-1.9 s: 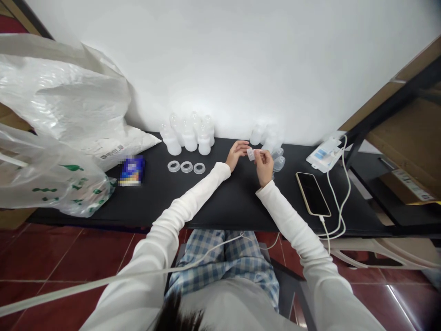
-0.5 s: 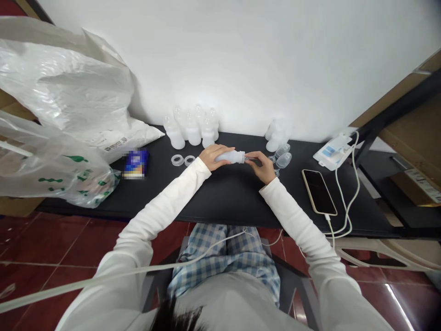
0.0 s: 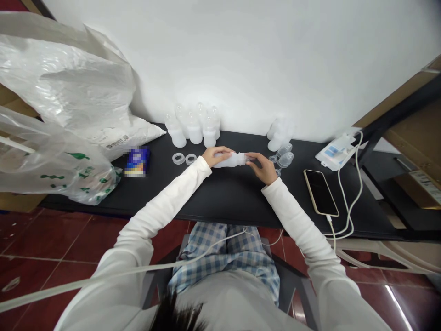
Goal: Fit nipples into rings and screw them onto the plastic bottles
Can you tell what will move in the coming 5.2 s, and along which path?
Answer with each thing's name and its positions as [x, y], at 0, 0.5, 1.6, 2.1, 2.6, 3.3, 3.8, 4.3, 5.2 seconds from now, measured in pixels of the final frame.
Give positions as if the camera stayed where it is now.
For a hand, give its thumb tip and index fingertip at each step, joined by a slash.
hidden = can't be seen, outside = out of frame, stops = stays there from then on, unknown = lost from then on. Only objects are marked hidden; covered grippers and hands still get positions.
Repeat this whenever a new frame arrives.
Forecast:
frosted plastic baby bottle: [227, 160] [229, 158] [229, 150] [230, 157] [231, 170] [234, 157] [188, 135] [191, 143] [191, 143]
screw ring with nipple: [243, 159] [243, 158] [242, 149] [245, 155] [247, 165] [247, 157] hidden hidden hidden
clear bottle cap: [286, 160] [286, 160] [288, 156] [269, 152] [253, 165] [253, 157] [187, 120] [190, 125] [190, 125]
white screw ring: [203, 161] [203, 161] [203, 161] [203, 161] [203, 161] [203, 161] [203, 161] [203, 161] [233, 153]
left hand: [233, 155]/[234, 154] [234, 165]/[235, 150] [233, 156]/[232, 145] [237, 164]/[235, 148] [241, 162]/[243, 164] [240, 166]/[242, 150] [199, 138]/[184, 129] [202, 147]/[190, 137] [235, 149]/[231, 149]
right hand: [246, 161]/[244, 157] [241, 167]/[244, 154] [285, 147]/[291, 150] [281, 147]/[273, 147] [260, 162]/[255, 156] [261, 148]/[253, 155] [262, 156]/[265, 162] [267, 163]/[262, 159] [252, 155]/[252, 152]

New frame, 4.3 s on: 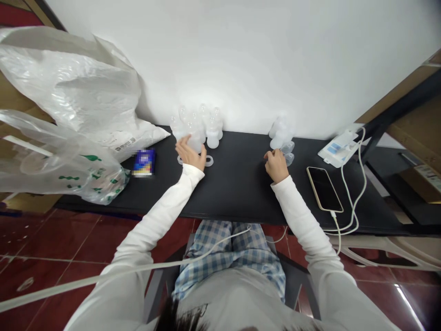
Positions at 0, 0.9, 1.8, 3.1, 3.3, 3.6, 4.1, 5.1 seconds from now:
white screw ring: [209, 161] [236, 152] [244, 153] [241, 158] [245, 155] [242, 156] [244, 158] [291, 148]
clear silicone nipple: hidden [250, 155] [245, 155] [242, 158] [245, 157] [243, 158] [244, 161] [265, 151]
left hand: [205, 148]/[194, 138] [238, 149]/[233, 148] [247, 152]/[241, 152] [244, 156]/[242, 154] [245, 157]/[240, 152] [245, 158]/[238, 156] [246, 158]/[239, 158] [282, 142]/[274, 134]
right hand: [269, 161]/[264, 158] [254, 153]/[254, 151] [246, 151]/[248, 149] [243, 156]/[246, 157] [246, 154]/[248, 153] [244, 157]/[246, 154] [244, 156]/[249, 157] [284, 141]/[288, 144]

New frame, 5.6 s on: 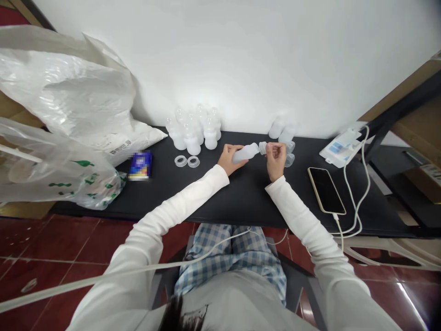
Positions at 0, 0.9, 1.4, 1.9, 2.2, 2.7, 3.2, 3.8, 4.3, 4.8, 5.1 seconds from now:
white screw ring: [263, 148] [244, 159] [248, 162] [248, 158] [252, 160] [251, 154] [246, 149] [249, 159] [249, 161] hidden hidden
clear silicone nipple: [269, 149] [251, 159] [254, 162] [255, 159] [257, 160] [258, 154] [253, 148] [255, 159] hidden hidden hidden
frosted plastic baby bottle: [246, 153] [230, 160] [233, 161] [234, 159] [238, 159] [239, 154] [232, 153] [234, 162] [236, 162] [214, 148] [209, 149]
clear bottle cap: [289, 160] [289, 160] [289, 160] [289, 160] [289, 160] [289, 160] [294, 155] [258, 160] [255, 162] [213, 131] [208, 132]
white screw ring: [194, 162] [194, 162] [194, 162] [194, 162] [194, 162] [194, 162] [194, 162] [194, 162] [194, 162] [194, 162] [209, 166]
left hand: [247, 161]/[244, 148] [223, 146]/[228, 155] [229, 152]/[231, 155] [231, 152]/[233, 152] [237, 167]/[242, 153] [236, 160]/[240, 153] [236, 158]/[233, 145] [239, 160]/[239, 159] [241, 168]/[240, 153] [218, 151]/[208, 144] [210, 156]/[198, 146]
right hand: [268, 144]/[269, 145] [247, 163]/[250, 157] [253, 154]/[252, 166] [246, 164]/[248, 156] [251, 157]/[254, 165] [265, 145]/[260, 158] [291, 153]/[300, 150] [254, 157]/[253, 154] [252, 149]/[255, 160] [274, 165]/[273, 168] [279, 174]/[276, 170]

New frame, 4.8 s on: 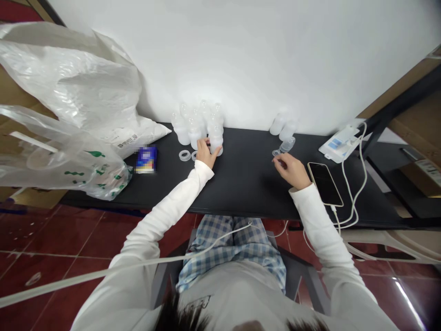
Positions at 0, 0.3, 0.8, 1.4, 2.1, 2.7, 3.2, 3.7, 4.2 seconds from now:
white screw ring: [195, 156] [211, 160] [236, 166] [242, 144] [244, 146] [244, 151] [245, 148] [245, 149] [253, 148]
clear silicone nipple: [278, 163] [279, 165] [267, 155] [248, 147] [245, 146] [244, 151] [245, 149] [245, 151] [253, 150]
left hand: [221, 147]/[210, 140] [212, 151]/[201, 142] [238, 169]/[235, 162] [240, 136]/[237, 143] [247, 143]/[241, 145] [248, 146]/[243, 148] [247, 149]/[244, 146] [244, 151]/[243, 148] [248, 150]/[249, 144]
right hand: [274, 160]/[274, 163] [279, 169]/[276, 166] [267, 159]/[263, 156] [248, 146]/[251, 146] [245, 144]/[245, 142] [244, 148]/[247, 149] [245, 146]/[247, 146] [243, 147]/[247, 148] [255, 143]/[253, 142]

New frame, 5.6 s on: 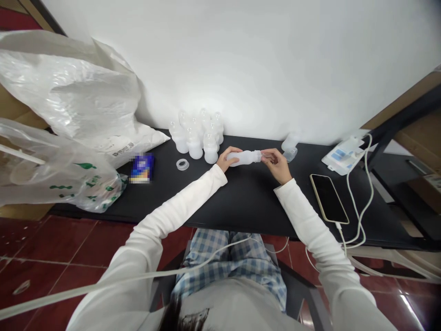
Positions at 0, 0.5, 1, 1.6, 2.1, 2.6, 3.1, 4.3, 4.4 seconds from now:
white screw ring: [257, 156] [253, 164] [252, 163] [255, 162] [266, 167] [261, 166] [253, 158] [258, 168] [258, 164]
clear silicone nipple: [264, 156] [259, 164] [259, 162] [261, 163] [261, 161] [261, 159] [261, 157] hidden hidden
frosted plastic baby bottle: [240, 158] [238, 164] [236, 162] [239, 162] [251, 168] [245, 166] [238, 160] [245, 167] [243, 164]
clear bottle cap: [291, 153] [291, 153] [291, 153] [291, 153] [291, 153] [291, 153] [296, 151] [263, 167] [262, 164]
left hand: [241, 157]/[240, 153] [238, 147]/[237, 162] [233, 146]/[234, 157] [241, 153]/[237, 157] [248, 173]/[250, 169] [249, 171]/[245, 159] [240, 154]/[234, 154] [249, 167]/[240, 159] [247, 162]/[239, 157]
right hand: [261, 157]/[262, 153] [260, 165]/[255, 169] [256, 166]/[254, 159] [253, 168]/[254, 157] [270, 150]/[269, 162] [261, 160]/[257, 162] [292, 148]/[298, 147] [258, 152]/[259, 165] [260, 151]/[258, 162]

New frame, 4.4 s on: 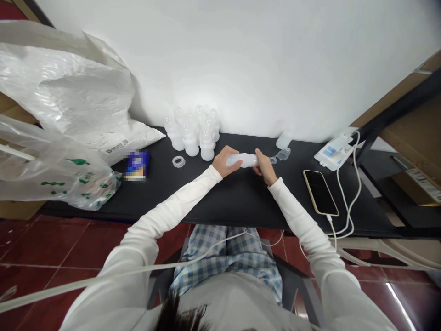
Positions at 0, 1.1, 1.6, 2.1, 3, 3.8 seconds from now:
white screw ring: [254, 160] [234, 126] [231, 122] stops
frosted plastic baby bottle: [239, 161] [232, 135] [230, 131] stops
clear bottle cap: [258, 161] [236, 119] [232, 115] stops
white screw ring: [178, 161] [179, 161] [211, 175] [248, 156] [242, 155] [242, 156]
clear silicone nipple: [273, 160] [273, 160] [272, 159] [271, 158] [244, 154] [243, 156]
left hand: [244, 159]/[236, 154] [195, 172]/[189, 160] [212, 179]/[209, 175] [245, 150]/[245, 155] [246, 151]/[241, 152] [244, 156]/[241, 153]
right hand: [256, 148]/[254, 159] [227, 130]/[238, 121] [250, 146]/[251, 147] [267, 159]/[267, 157] [244, 152]/[243, 149] [243, 154]/[245, 154]

